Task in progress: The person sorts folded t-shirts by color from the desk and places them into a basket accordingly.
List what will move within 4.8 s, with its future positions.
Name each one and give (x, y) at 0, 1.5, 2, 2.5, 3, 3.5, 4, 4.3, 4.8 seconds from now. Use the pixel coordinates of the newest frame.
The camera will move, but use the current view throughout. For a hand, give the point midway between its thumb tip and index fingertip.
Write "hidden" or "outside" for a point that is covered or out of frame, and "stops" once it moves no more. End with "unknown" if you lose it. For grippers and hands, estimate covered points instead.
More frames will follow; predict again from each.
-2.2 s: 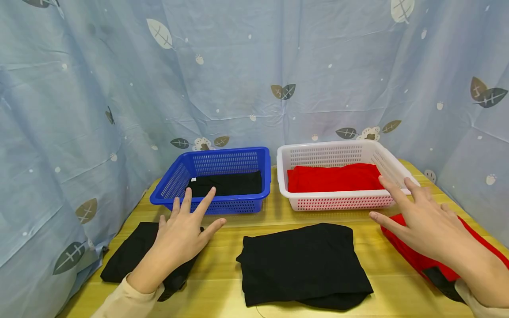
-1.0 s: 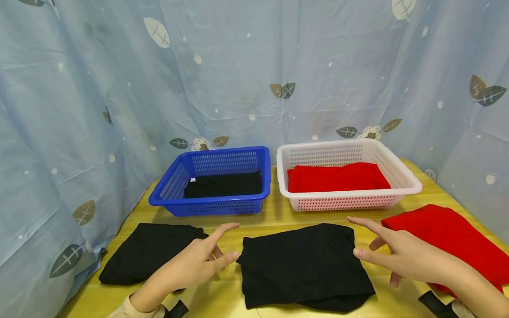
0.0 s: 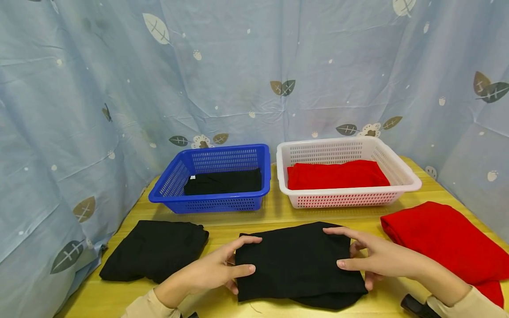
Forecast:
folded black t-shirt: (296, 263) (286, 259) (280, 251) (270, 232) (253, 208) (231, 178) (219, 162) (217, 164) (217, 170)
left hand: (256, 254) (253, 253) (246, 247) (234, 230) (217, 206) (196, 176) (185, 159) (185, 160) (188, 165)
right hand: (331, 247) (313, 251) (308, 244) (301, 227) (286, 203) (262, 174) (240, 156) (235, 157) (234, 161)

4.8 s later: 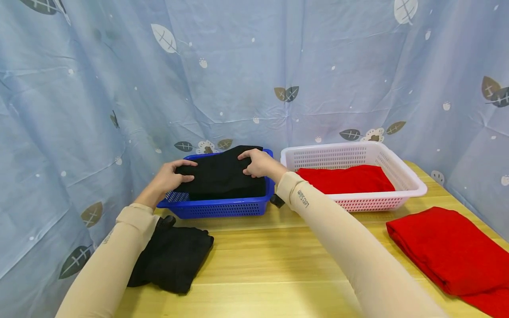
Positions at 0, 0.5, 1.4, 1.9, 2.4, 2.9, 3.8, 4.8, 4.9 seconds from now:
folded black t-shirt: (222, 175) (224, 185) stops
folded black t-shirt: (168, 256) (168, 256) (168, 256) (168, 256) (168, 256) (168, 256) (168, 256) (177, 256) (180, 256)
left hand: (192, 170) (190, 176) (191, 175) (185, 175) (173, 185) (156, 203) (138, 234) (152, 242) (155, 243)
right hand: (239, 166) (245, 172) (241, 173) (239, 172) (228, 183) (216, 210) (201, 241) (204, 248) (207, 248)

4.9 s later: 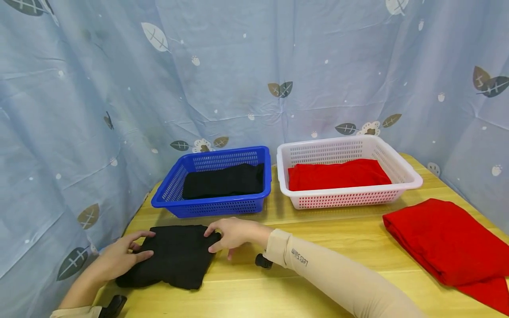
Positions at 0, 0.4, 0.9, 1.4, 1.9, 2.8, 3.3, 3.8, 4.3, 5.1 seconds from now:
folded black t-shirt: (173, 255) (189, 255) (205, 255) (223, 254) (223, 254) (222, 254) (217, 262) (218, 262) (217, 262) (217, 256)
left hand: (152, 243) (163, 243) (176, 248) (187, 254) (181, 250) (183, 248) (195, 253) (195, 258) (195, 257) (196, 251)
right hand: (204, 246) (220, 243) (236, 241) (250, 236) (251, 234) (239, 238) (235, 248) (238, 250) (237, 254) (237, 249)

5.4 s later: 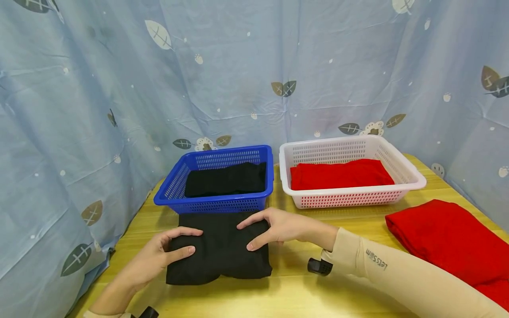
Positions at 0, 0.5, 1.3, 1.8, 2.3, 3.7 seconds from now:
folded black t-shirt: (220, 246) (218, 220) (218, 179) (221, 170) (225, 175) (229, 177)
left hand: (196, 240) (191, 214) (195, 174) (199, 166) (202, 174) (232, 175)
right hand: (240, 239) (238, 214) (235, 171) (234, 161) (239, 167) (283, 161)

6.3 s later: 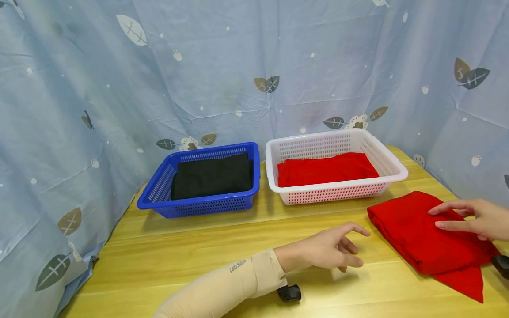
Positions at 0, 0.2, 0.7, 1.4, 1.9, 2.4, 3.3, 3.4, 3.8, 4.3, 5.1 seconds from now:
folded red t-shirt: (429, 235) (415, 236) (383, 240) (353, 239) (342, 238) (335, 241) (330, 236) (330, 233) (327, 214) (322, 179) hidden
left hand: (365, 251) (363, 249) (353, 243) (334, 240) (323, 233) (320, 240) (309, 234) (308, 232) (304, 214) (301, 183) unknown
right hand: (433, 220) (425, 223) (401, 230) (363, 236) (351, 234) (346, 236) (346, 229) (346, 227) (345, 210) (339, 177) unknown

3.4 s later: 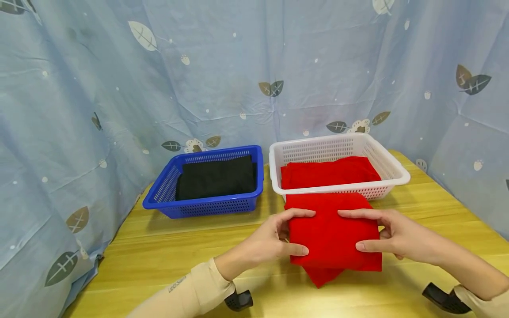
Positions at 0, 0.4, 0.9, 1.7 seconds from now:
folded red t-shirt: (333, 232) (330, 213) (325, 181) hidden
left hand: (311, 233) (307, 215) (304, 185) unknown
right hand: (349, 228) (348, 211) (342, 179) unknown

